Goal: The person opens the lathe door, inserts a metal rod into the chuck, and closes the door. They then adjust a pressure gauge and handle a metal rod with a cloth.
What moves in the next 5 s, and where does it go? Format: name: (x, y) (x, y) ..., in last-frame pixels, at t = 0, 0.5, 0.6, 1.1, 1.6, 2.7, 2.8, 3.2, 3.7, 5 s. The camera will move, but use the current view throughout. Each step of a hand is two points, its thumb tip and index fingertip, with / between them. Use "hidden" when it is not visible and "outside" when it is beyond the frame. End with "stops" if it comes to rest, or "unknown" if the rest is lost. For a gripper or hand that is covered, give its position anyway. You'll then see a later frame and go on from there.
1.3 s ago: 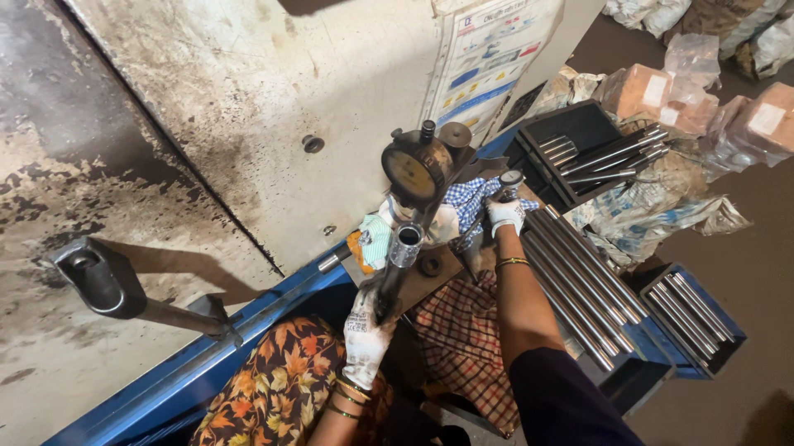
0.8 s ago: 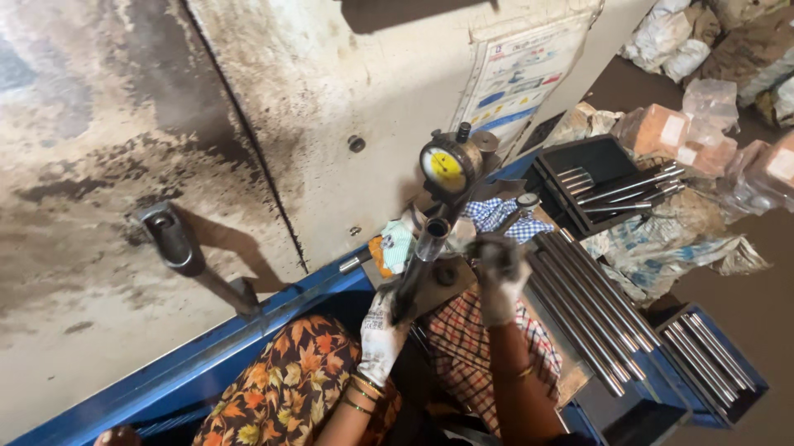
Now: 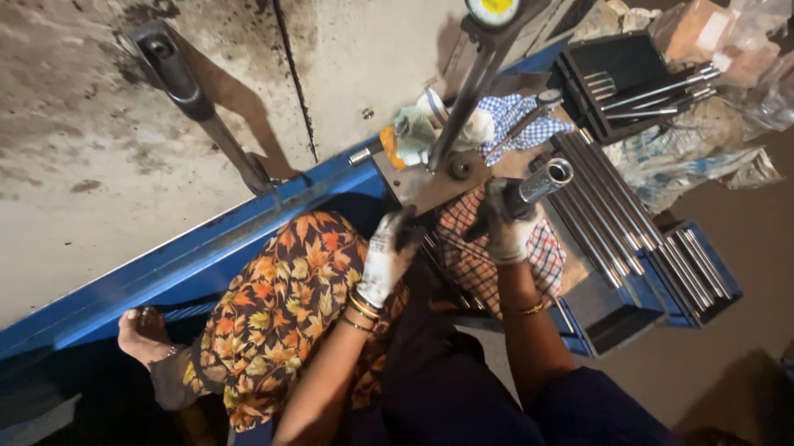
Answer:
dark metal tube with shiny machined end: (519, 198) (506, 225) (509, 224) (513, 206) outside outside outside outside outside hidden
left hand: (418, 234)/(413, 210) (407, 232)/(407, 210) (406, 231)/(406, 209) (424, 281)/(410, 231) (233, 309)/(213, 298) outside outside outside outside outside
right hand: (489, 190)/(493, 189) (479, 217)/(488, 212) (486, 222)/(493, 210) (481, 200)/(481, 195) (10, 399)/outside outside outside outside outside (104, 311)/(95, 323)

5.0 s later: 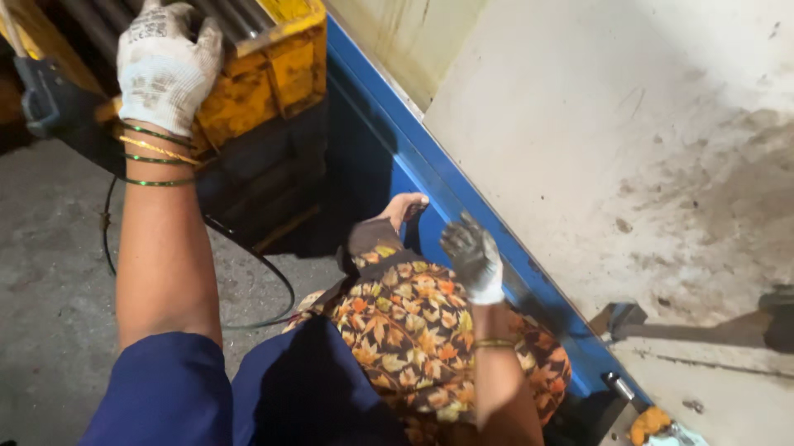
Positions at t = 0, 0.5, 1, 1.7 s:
left hand: (204, 35)/(199, 31) (228, 27)/(206, 36) (246, 36)/(226, 6) (683, 358)/(742, 305)
right hand: (490, 234)/(465, 217) (504, 246)/(489, 228) (508, 265)/(499, 245) outside

